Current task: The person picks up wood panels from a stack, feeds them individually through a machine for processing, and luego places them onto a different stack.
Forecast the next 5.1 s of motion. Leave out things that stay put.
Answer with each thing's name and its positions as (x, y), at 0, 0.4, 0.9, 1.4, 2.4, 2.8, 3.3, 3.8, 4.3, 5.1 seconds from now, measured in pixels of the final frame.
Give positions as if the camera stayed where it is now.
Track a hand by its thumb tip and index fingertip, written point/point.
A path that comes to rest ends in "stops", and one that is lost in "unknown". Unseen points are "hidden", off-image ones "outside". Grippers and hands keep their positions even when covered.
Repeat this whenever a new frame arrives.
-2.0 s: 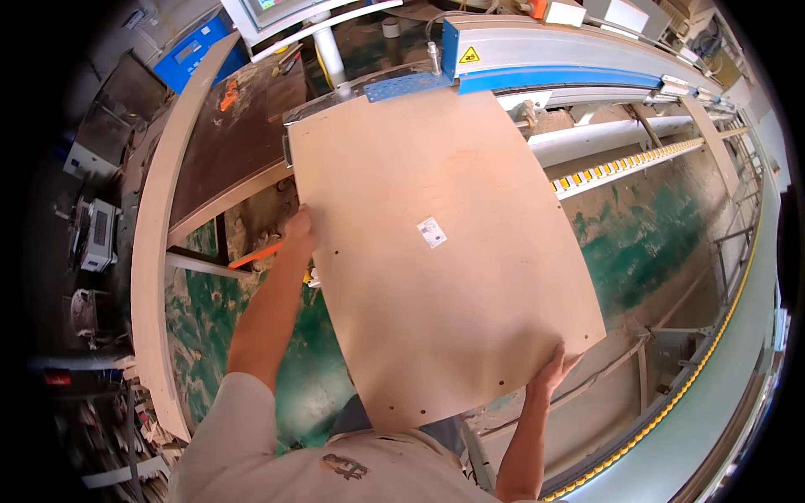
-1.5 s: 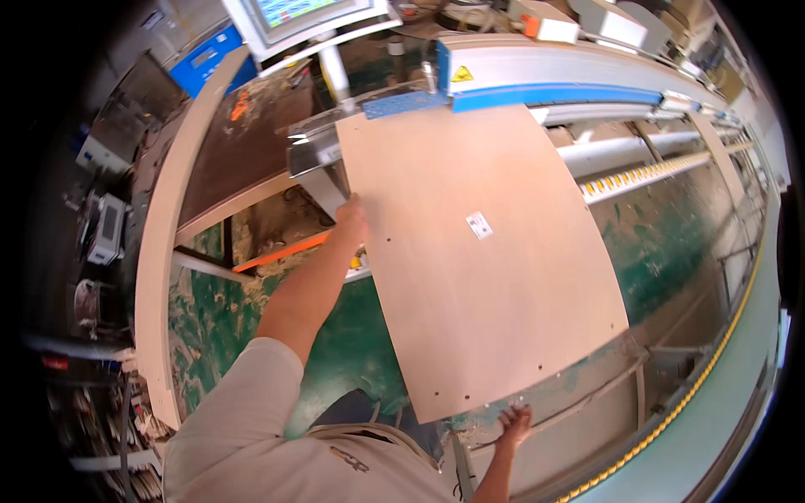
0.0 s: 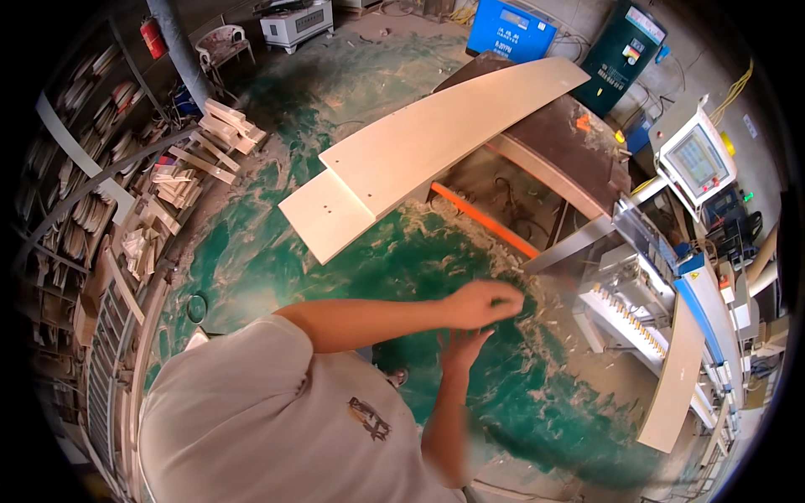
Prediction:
long wood panel with drilled holes: (453, 123) (453, 123) (460, 157) (499, 197) (451, 363) (475, 412) (532, 425) (586, 344) (601, 321) (618, 322)
left hand: (515, 310)/(519, 303) (393, 202)/(397, 192) (376, 210)/(377, 195) (383, 225)/(384, 235) (436, 333)/(436, 334) (471, 382)/(470, 379) (508, 412)/(504, 406) (597, 246)/(590, 254) (605, 235)/(598, 247) (613, 240)/(607, 253)
right hand: (493, 326)/(474, 313) (459, 323)/(463, 317) (402, 258)/(398, 259) (442, 317)/(448, 317) outside outside outside (613, 378)/(618, 383) (623, 358)/(607, 372) (635, 357)/(620, 371)

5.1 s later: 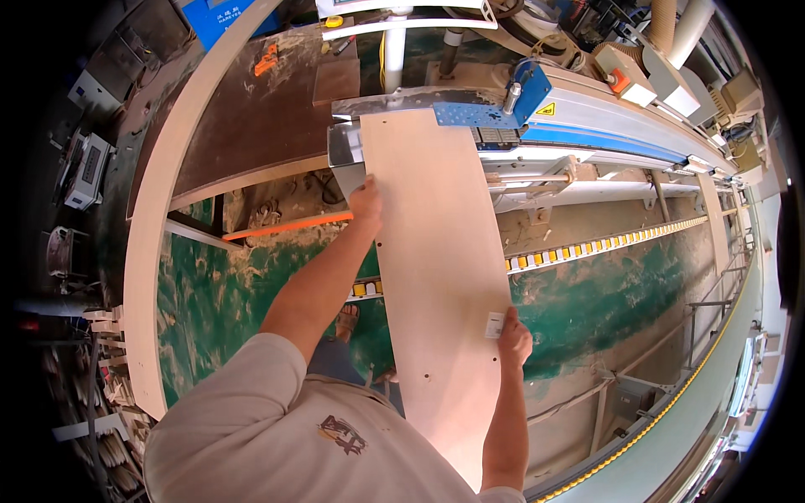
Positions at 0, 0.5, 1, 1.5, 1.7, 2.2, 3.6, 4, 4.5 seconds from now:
long wood panel with drilled holes: (440, 289) (447, 285) (461, 285) (503, 277) (520, 271) (583, 267) (662, 406) stops
long narrow wood panel with end label: (157, 189) (157, 189) (157, 189) (157, 189) (157, 189) (157, 189) (177, 220) (193, 216) (231, 235)
left hand: (369, 174)/(379, 192) (372, 173)/(384, 188) (395, 168)/(402, 175) (441, 163)/(445, 173) (459, 161)/(459, 170) (513, 164)/(514, 176) (135, 328)/(132, 331) (144, 333)/(153, 341) (190, 364)/(201, 365)
right hand: (513, 308)/(506, 326) (517, 305)/(509, 320) (535, 300)/(525, 318) (573, 287)/(562, 304) (587, 283)/(575, 296) (626, 322)/(626, 322) (387, 436)/(389, 435) (313, 421)/(318, 417) (266, 471)/(270, 460)

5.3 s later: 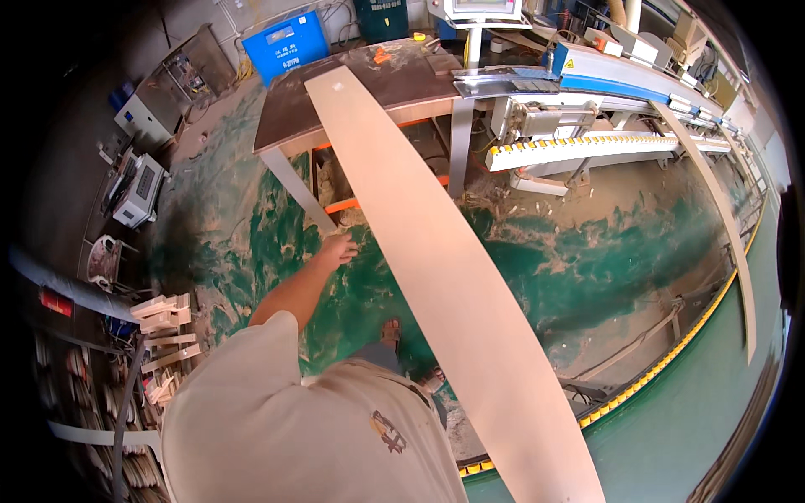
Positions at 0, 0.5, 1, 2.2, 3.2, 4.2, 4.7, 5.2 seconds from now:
long narrow wood panel with end label: (434, 264) (437, 236) (512, 220) (552, 133) (566, 133) (559, 117) (588, 119) (613, 125)
left hand: (355, 233)/(355, 236) (408, 230)/(419, 233) (487, 240)/(491, 245) (480, 109)/(483, 122) (492, 108)/(496, 119) (502, 108)/(508, 115) (529, 107)/(532, 114) (551, 108)/(552, 118)
right hand: (571, 480)/(568, 485) (539, 339)/(550, 337) (590, 312)/(587, 331) (586, 191)/(586, 212) (599, 186)/(600, 202) (565, 123)/(567, 144) (587, 121)/(586, 139) (605, 121)/(604, 137)

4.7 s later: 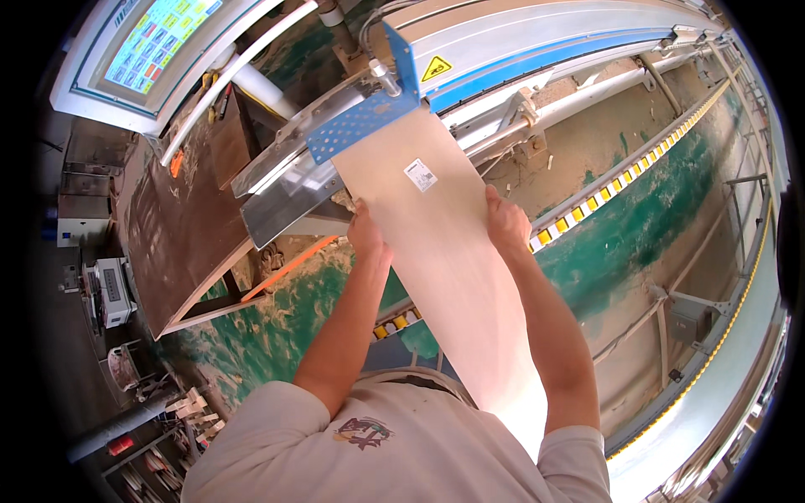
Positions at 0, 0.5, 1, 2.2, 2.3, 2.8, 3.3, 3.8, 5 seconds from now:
long narrow wood panel with end label: (459, 277) (526, 254) (598, 262) outside stops
left hand: (359, 200)/(375, 196) (412, 159)/(424, 168) (497, 122)/(491, 118) outside outside outside outside outside outside
right hand: (490, 186)/(494, 208) (540, 151)/(540, 169) (600, 434)/(603, 432) outside outside (217, 418)/(217, 415) (248, 479)/(245, 479) outside outside

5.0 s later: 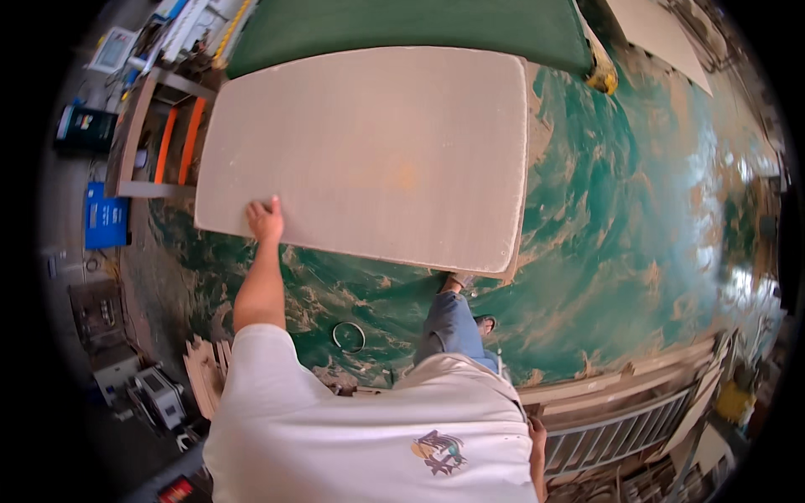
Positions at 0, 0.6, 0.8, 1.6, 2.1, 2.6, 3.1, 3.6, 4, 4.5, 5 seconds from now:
left hand: (275, 196)/(253, 199) (622, 242)/(616, 212) (674, 251)/(659, 252) (703, 137)/(696, 147) (671, 48)/(670, 58) (597, 35)/(591, 38) outside outside outside outside outside
right hand: (526, 420)/(525, 417) (621, 330)/(622, 324) (681, 274)/(685, 266) (735, 142)/(721, 132) (668, 179)/(666, 183) (678, 104)/(678, 106) (635, 4)/(633, 7) outside outside outside outside

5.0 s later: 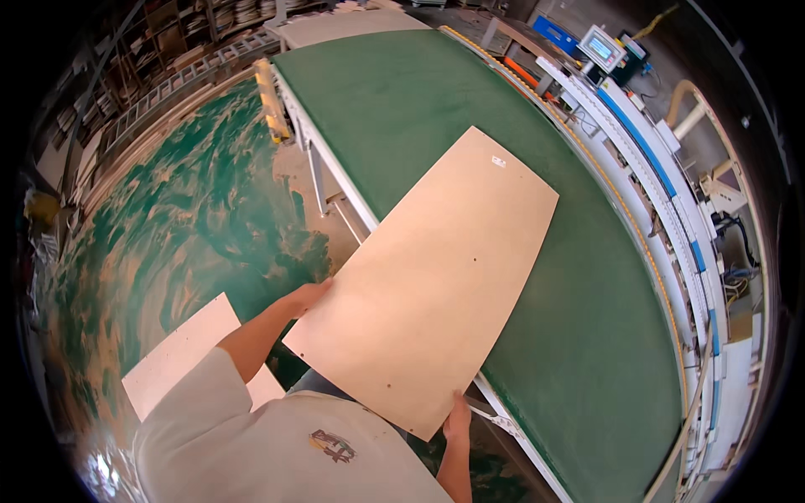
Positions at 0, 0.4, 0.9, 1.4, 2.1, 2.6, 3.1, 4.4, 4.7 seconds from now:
medium wood panel with end label: (430, 277) (341, 277) (245, 329) (225, 429) (221, 431) (221, 426) (231, 437) (231, 447) (217, 449)
left hand: (331, 282)/(328, 294) (285, 297)/(286, 310) (250, 397)/(261, 399) (284, 457)/(301, 453) (323, 444)/(341, 429) (330, 430)/(342, 413) (325, 428)/(338, 414) (319, 446)/(324, 424) (316, 455)/(322, 433)
right hand: (459, 391)/(449, 387) (442, 361)/(436, 364) (382, 306)/(386, 309) (253, 324)/(269, 323) (243, 323)/(256, 319) (244, 314)/(256, 304) (239, 325)/(253, 314) (219, 330)/(231, 319) (192, 361)/(207, 357)

